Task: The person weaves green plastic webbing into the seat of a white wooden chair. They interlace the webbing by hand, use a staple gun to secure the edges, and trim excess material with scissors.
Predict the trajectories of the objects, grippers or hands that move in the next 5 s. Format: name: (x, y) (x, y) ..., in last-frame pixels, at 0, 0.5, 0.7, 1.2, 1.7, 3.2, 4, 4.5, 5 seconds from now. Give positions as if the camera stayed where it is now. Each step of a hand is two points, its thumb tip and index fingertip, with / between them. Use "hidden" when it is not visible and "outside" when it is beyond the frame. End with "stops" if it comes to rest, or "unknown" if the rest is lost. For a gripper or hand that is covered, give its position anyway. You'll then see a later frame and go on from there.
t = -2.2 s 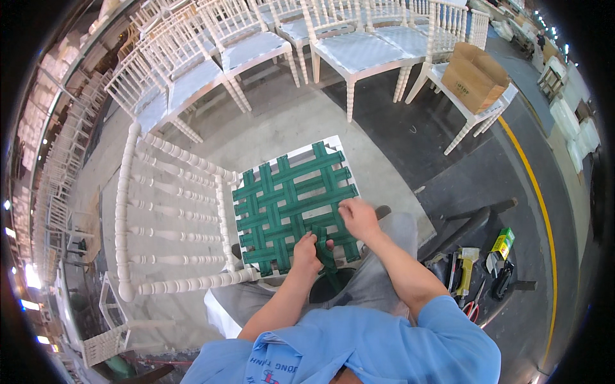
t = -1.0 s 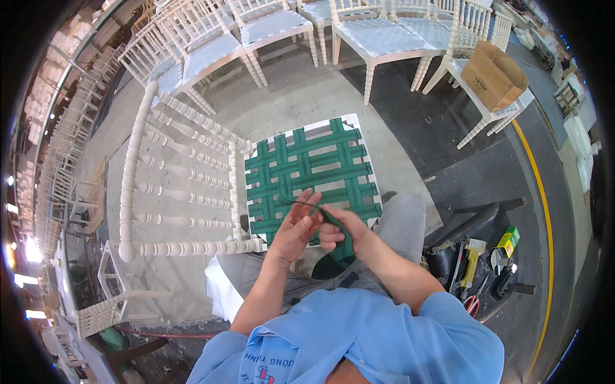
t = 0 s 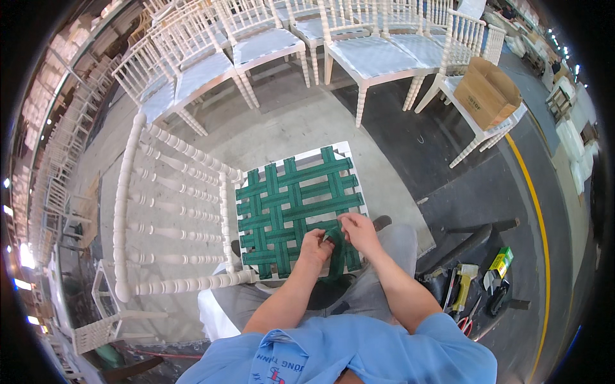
green webbing strap: (333, 235) (330, 237) (327, 227) (315, 195) (313, 191) (312, 181) (316, 183) (323, 193) (323, 203)
left hand: (323, 229)/(326, 227) (321, 231)/(324, 227) (319, 243)/(320, 236) (301, 189)/(309, 181) (300, 186)/(306, 178) (304, 169)/(306, 172) (306, 182)/(303, 171) (315, 171)/(307, 156) (314, 169)/(306, 154)
right hand: (342, 219)/(338, 220) (318, 217)/(324, 216) (322, 204)/(324, 201) (317, 190)/(319, 186) (311, 183)/(317, 183) (316, 171)/(314, 165) (309, 152)/(311, 152) (308, 152)/(311, 151) (455, 229)/(456, 232)

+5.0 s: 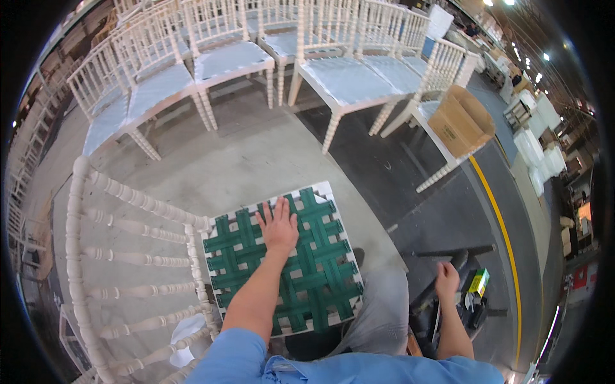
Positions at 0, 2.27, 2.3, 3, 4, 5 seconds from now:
green webbing strap: (306, 252) (314, 262) (314, 262) (315, 257) (309, 272) (309, 272)
yellow pneumatic staple gun: hidden (298, 210) (298, 210) (302, 208) (364, 268) (377, 316)
left hand: (294, 215)/(284, 198) (292, 216)/(287, 206) (292, 217)/(286, 207) (290, 214)/(286, 206) (325, 279)/(351, 276) (358, 321)/(363, 304)
right hand: (439, 264)/(440, 265) (286, 198)/(292, 203) (286, 199)/(292, 203) (292, 198)/(298, 202) (369, 236)/(341, 246) (451, 304)/(452, 302)

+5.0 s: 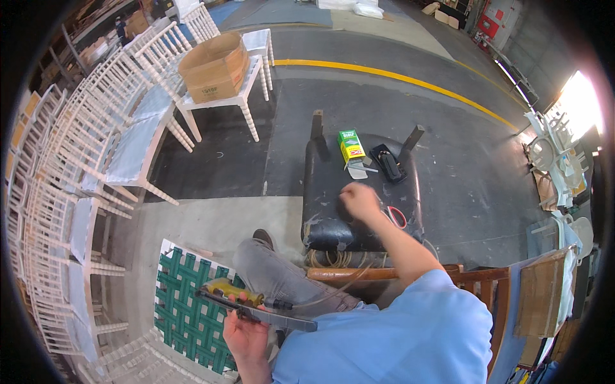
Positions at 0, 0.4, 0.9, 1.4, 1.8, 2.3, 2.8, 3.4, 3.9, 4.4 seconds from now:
yellow pneumatic staple gun: (235, 300) (234, 302) (240, 299) (226, 299) (226, 301) (235, 290) (201, 273) (195, 295) (156, 275) (158, 278)
strip of metal staples: (366, 169) (368, 166) (276, 233) (209, 299) (210, 307) hidden hidden hidden hidden hidden
left hand: (232, 312)/(230, 296) (232, 316)/(229, 301) (242, 299)/(239, 286) (245, 292)/(237, 280) (248, 295)/(241, 283) (237, 305)/(237, 283) (249, 303)/(243, 292) (210, 309)/(210, 295) (233, 301)/(215, 294) (234, 301)/(217, 294)
right hand: (342, 195)/(344, 191) (375, 174)/(377, 169) (293, 220)/(294, 215) (227, 293)/(224, 287) (232, 302)/(227, 297) (231, 261)/(238, 282) (195, 242)/(205, 253) (197, 288)/(199, 281) (154, 272)/(157, 265) (154, 275)/(159, 271)

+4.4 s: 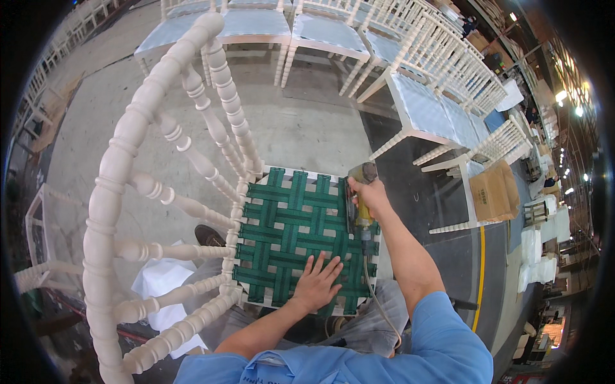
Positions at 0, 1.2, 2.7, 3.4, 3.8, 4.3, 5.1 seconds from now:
green webbing strap: (339, 242) (339, 242) (323, 273) (321, 288) (325, 274) (321, 273) (309, 273)
yellow pneumatic staple gun: (361, 197) (424, 342) (420, 349) stops
left hand: (340, 286)/(341, 264) (320, 283)/(321, 280) (330, 275)/(325, 270) (313, 317)/(307, 314) (331, 286)/(342, 259) (324, 284)/(338, 261) (322, 298)/(317, 291)
right hand: (349, 179)/(352, 184) (434, 327)/(426, 331) (354, 288)/(347, 288) (311, 285)/(311, 291) (311, 287)/(314, 284) (317, 278)/(313, 289) (314, 252)/(307, 257)

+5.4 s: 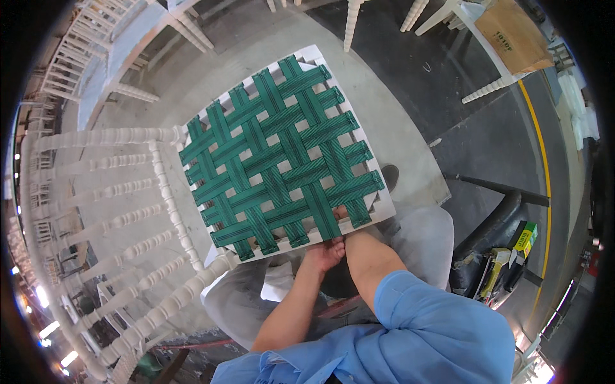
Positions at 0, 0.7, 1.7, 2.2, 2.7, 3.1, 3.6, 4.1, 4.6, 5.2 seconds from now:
green webbing strap: (329, 228) (339, 245) (323, 209) (344, 205) (350, 204) (351, 204) (350, 198) (341, 207) (310, 238) (314, 221)
yellow pneumatic staple gun: (494, 269) (494, 269) (491, 269) (480, 281) (357, 261) (351, 260) (343, 264) (396, 282) (373, 279) (348, 256)
left hand: (324, 224)/(335, 229) (312, 213)/(324, 209) (312, 187)/(323, 182) (317, 188)/(326, 183) (320, 189)/(327, 183) (320, 191)/(327, 185) (321, 192)/(329, 188) (332, 228)/(330, 218) (311, 216)/(321, 219) (315, 198)/(321, 191)
right hand: (321, 196)/(315, 206) (323, 195)/(322, 202) (482, 268)/(490, 262) (474, 266)/(480, 245) (343, 247)/(351, 246) (340, 251)/(350, 250) (332, 254)/(342, 248) (383, 259)/(384, 249) (358, 260)/(363, 253) (340, 242)/(346, 238)

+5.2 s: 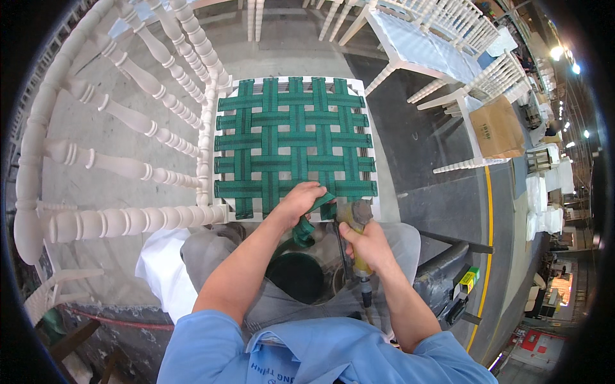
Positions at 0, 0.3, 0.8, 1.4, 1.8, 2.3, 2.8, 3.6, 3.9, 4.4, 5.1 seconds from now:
green webbing strap: (313, 209) (314, 207) (314, 209) (314, 213) (303, 211) (311, 221) (304, 221) (305, 214) (308, 211) (306, 231) (262, 313)
yellow pneumatic staple gun: (355, 230) (352, 232) (354, 240) (466, 302) (439, 295) stops
red and white handled scissors: hidden hidden hidden (438, 330) (438, 330) (435, 329) (441, 293) (375, 231) (472, 286) (441, 334) hidden
left hand: (326, 187)/(324, 188) (328, 188)/(328, 188) (328, 186)/(332, 191) (318, 219)/(316, 205) (308, 220)/(298, 203) (320, 213)/(317, 208) (321, 195)/(323, 204) (318, 190)/(323, 196) (318, 197)/(320, 188) (309, 224)/(314, 215) (242, 309)/(232, 296)
right hand: (341, 224)/(343, 225) (339, 224)/(341, 223) (344, 227)/(344, 229) (463, 283)/(459, 281) (435, 286)/(431, 290) (422, 331)/(437, 321) (417, 282)/(434, 259) (365, 229)/(366, 210) (450, 282)/(466, 272) (438, 317)/(445, 311) (360, 172)/(359, 174)

